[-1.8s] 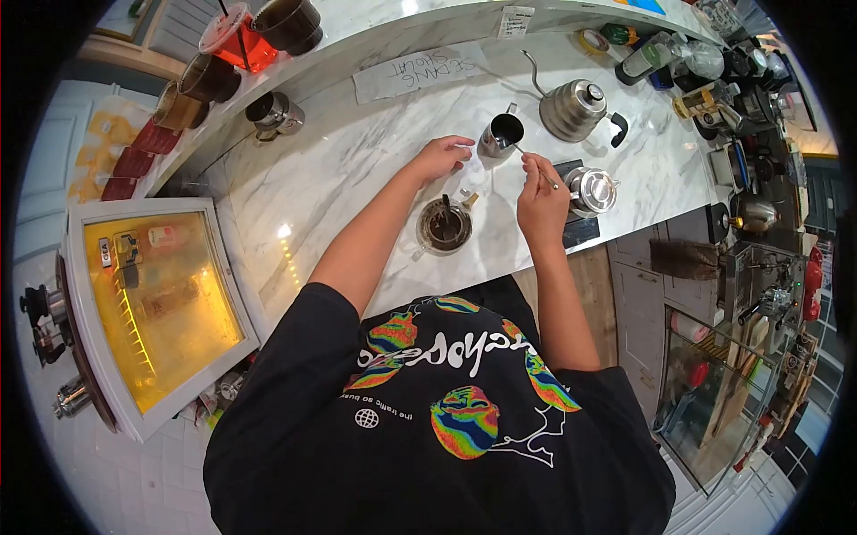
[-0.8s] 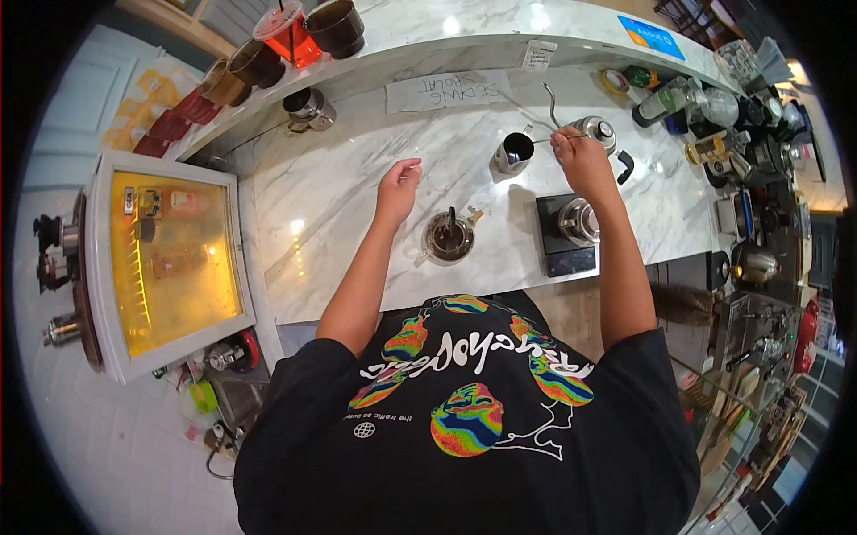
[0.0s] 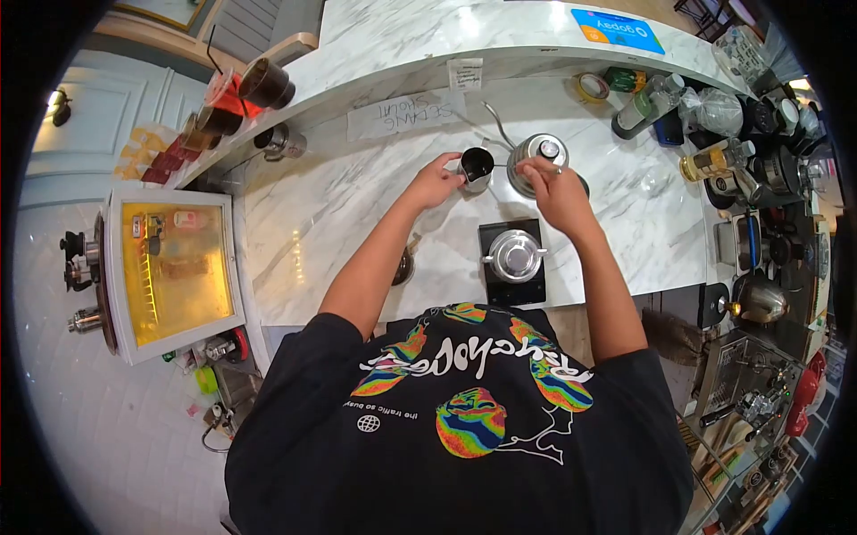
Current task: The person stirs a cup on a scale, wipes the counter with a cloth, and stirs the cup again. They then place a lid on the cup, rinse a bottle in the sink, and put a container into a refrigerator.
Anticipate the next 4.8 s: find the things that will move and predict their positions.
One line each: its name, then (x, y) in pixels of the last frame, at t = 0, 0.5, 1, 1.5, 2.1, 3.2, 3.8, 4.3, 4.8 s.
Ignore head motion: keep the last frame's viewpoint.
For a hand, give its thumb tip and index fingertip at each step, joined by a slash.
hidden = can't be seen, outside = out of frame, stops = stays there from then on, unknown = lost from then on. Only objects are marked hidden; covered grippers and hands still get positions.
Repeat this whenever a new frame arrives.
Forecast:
long metal bar spoon: (517, 166) (529, 179) (532, 200) (542, 210) stops
glass coffee server: (402, 266) (402, 266) (402, 266) (402, 266) (402, 266) (385, 265) (333, 220) (322, 149) (323, 140)
left hand: (463, 179)/(460, 157) (478, 188)/(467, 170) (483, 190)/(470, 170) (464, 194)/(454, 175) (427, 292)/(424, 279) (367, 287)/(368, 285) (324, 251)/(328, 249) (317, 175)/(321, 176) (320, 165)/(324, 167)
right hand: (526, 168)/(522, 166) (535, 181)/(528, 179) (533, 204)/(532, 195) (543, 223)/(544, 206) (546, 295)/(557, 277) (408, 286)/(419, 269) (391, 256)/(401, 239) (391, 212)/(396, 201) (388, 205)/(391, 196)

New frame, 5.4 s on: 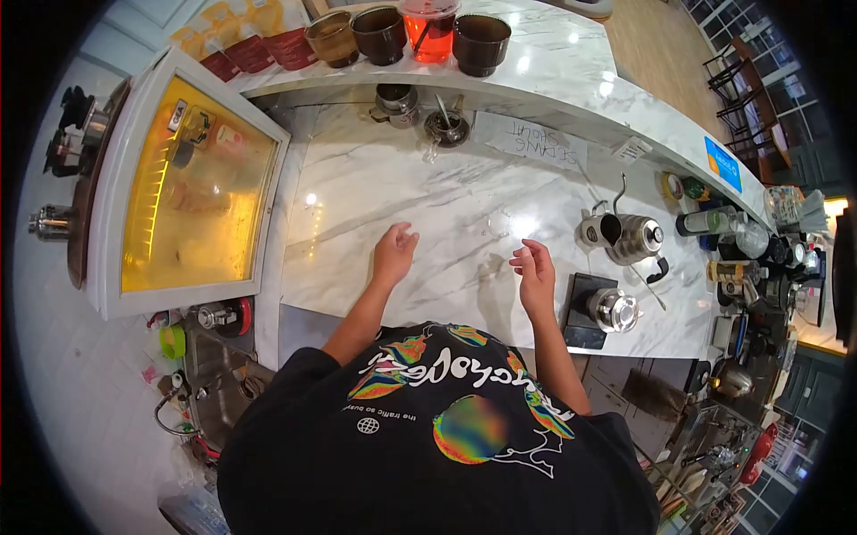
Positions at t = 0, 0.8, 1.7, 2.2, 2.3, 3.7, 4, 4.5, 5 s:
olive-brown cloth: hidden (260, 381) (260, 381) (260, 381) (260, 381) (336, 372) (428, 327) (537, 261) (530, 253)
left hand: (417, 236)/(409, 225) (384, 350)/(375, 339) (311, 434)/(305, 428) (266, 429)/(262, 423) (264, 423)/(262, 417) (317, 373)/(320, 365) (403, 327)/(402, 323) (420, 246)/(412, 234) (390, 244)/(373, 224)
right hand: (523, 250)/(521, 241) (484, 314)/(480, 303) (351, 374)/(353, 363) (277, 379)/(276, 366) (273, 375)/(271, 362) (357, 387)/(355, 352) (448, 349)/(444, 318) (525, 293)/(536, 270) (493, 268)/(526, 246)

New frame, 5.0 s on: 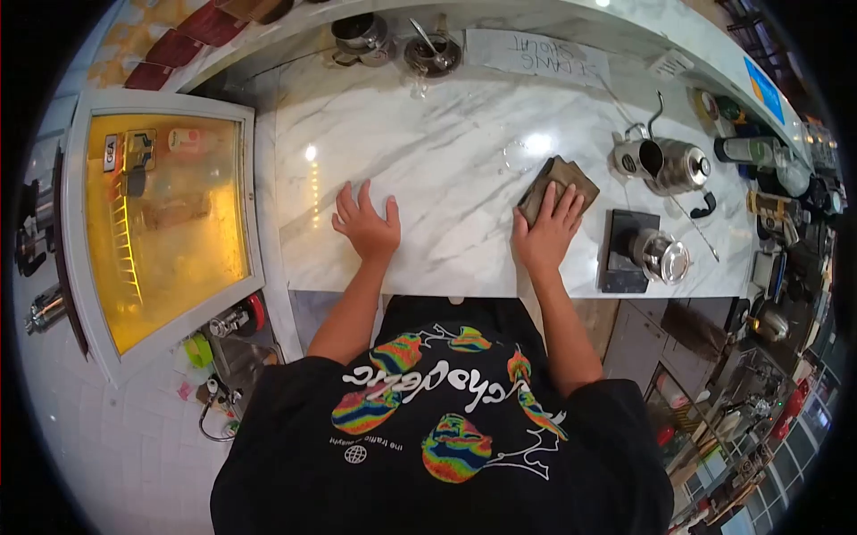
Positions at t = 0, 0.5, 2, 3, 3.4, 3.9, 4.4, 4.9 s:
olive-brown cloth: (558, 191) (518, 129) (448, 134) (554, 163) (526, 158) (437, 126) (424, 247) (513, 207)
left hand: (391, 203)/(366, 185) (389, 199)/(366, 180) (371, 214)/(353, 200) (372, 219)/(355, 206) (377, 216)/(354, 204) (368, 216)/(349, 204) (356, 219)/(341, 208) (359, 217)/(342, 207)
right hand: (518, 212)/(554, 183) (490, 162)/(503, 123) (460, 179)/(443, 159) (544, 205)/(545, 173) (502, 172)/(535, 142) (448, 146)/(430, 116) (445, 270)/(420, 250) (515, 221)/(517, 181)

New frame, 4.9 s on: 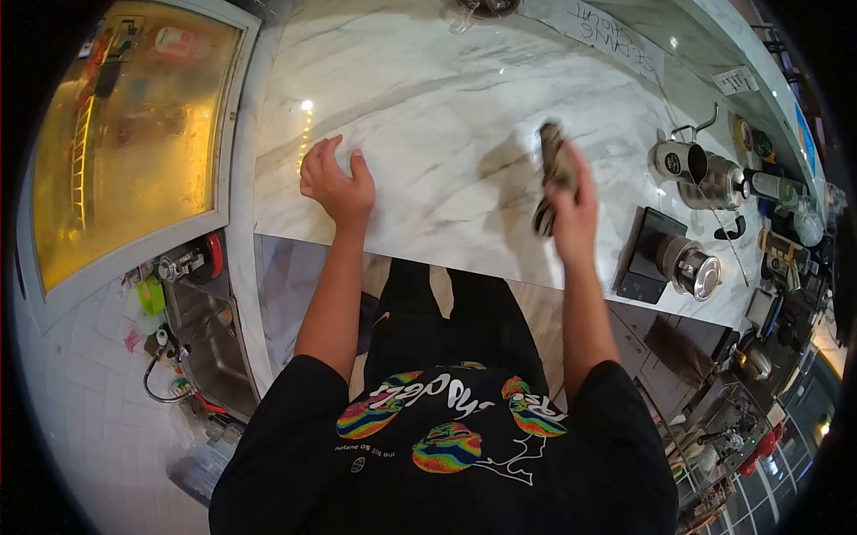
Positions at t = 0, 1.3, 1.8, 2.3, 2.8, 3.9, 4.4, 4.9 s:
olive-brown cloth: (553, 174) (442, 232) (395, 223) (365, 222) (297, 238) (240, 327) stops
left hand: (356, 154)/(339, 138) (307, 342)/(297, 327) (283, 350)/(273, 339) (293, 320)/(283, 306) (287, 335)/(277, 323) (264, 407)/(256, 402) (264, 397)/(254, 393) (302, 388)/(290, 379)
right hand: (553, 191)/(563, 145) (436, 255)/(445, 229) (386, 246)/(392, 217) (367, 248)/(359, 217) (290, 248)/(280, 237) (258, 348)/(233, 337) (267, 341)/(249, 322) (380, 338)/(382, 313)

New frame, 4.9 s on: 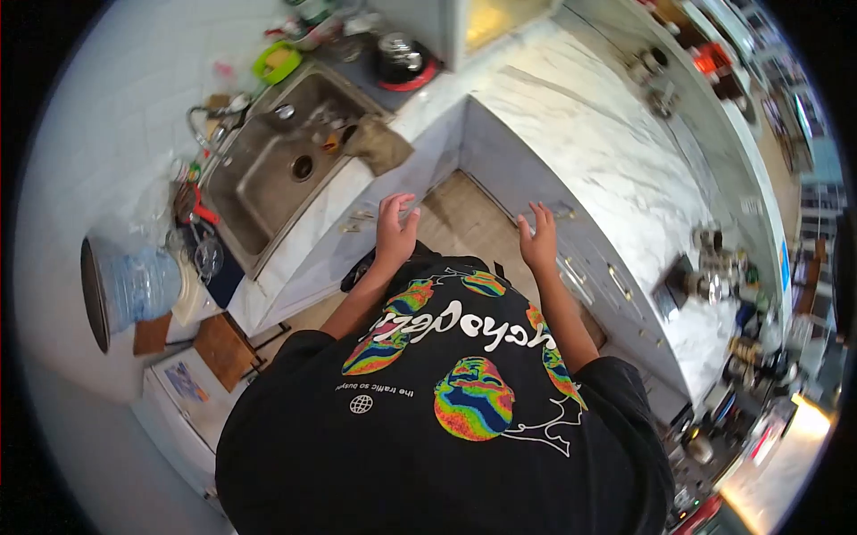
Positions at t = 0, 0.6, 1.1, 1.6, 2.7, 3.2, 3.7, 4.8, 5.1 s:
long metal bar spoon: hidden hidden hidden (671, 246) (671, 246) (671, 246) (677, 242) (700, 308) (685, 302)
round metal lid: (710, 288) (710, 288) (710, 288) (715, 290) (697, 319) (731, 330) stops
left hand: (416, 212)/(412, 198) (546, 269)/(549, 254) (620, 264)/(626, 255) (661, 256)/(667, 247) (674, 278)/(676, 268) (671, 275)/(673, 265) (685, 273)/(687, 263) (702, 276)/(703, 264) (703, 276)/(704, 266)
right hand: (519, 219)/(531, 204) (615, 315)/(619, 308) (693, 322)/(701, 322) (706, 293)/(726, 287) (682, 320)/(694, 313) (718, 307)/(729, 302) (731, 282)/(731, 278) (762, 344)/(756, 339) (750, 336)/(746, 335)

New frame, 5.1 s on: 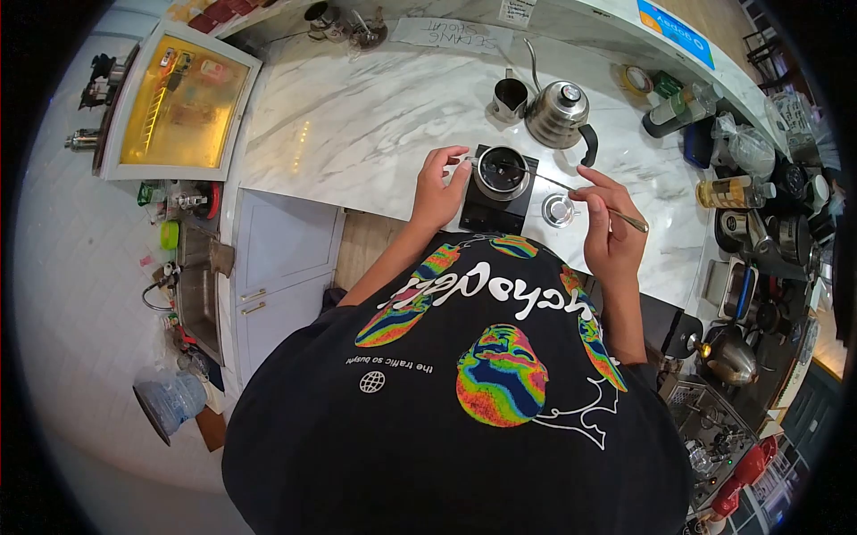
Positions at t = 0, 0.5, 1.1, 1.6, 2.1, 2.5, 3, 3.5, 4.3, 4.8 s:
long metal bar spoon: (569, 190) (570, 193) (572, 199) (569, 197) (574, 192) (571, 196) (561, 197) (564, 196) (560, 201) (553, 207)
right hand: (587, 193)/(579, 197) (574, 195)/(570, 199) (576, 196)/(573, 199) (573, 192)/(571, 197) (580, 194)/(580, 197) (578, 196)/(578, 199) (566, 197)/(566, 200) (573, 195)/(575, 196) (575, 200)/(577, 201) (568, 204)/(568, 205)

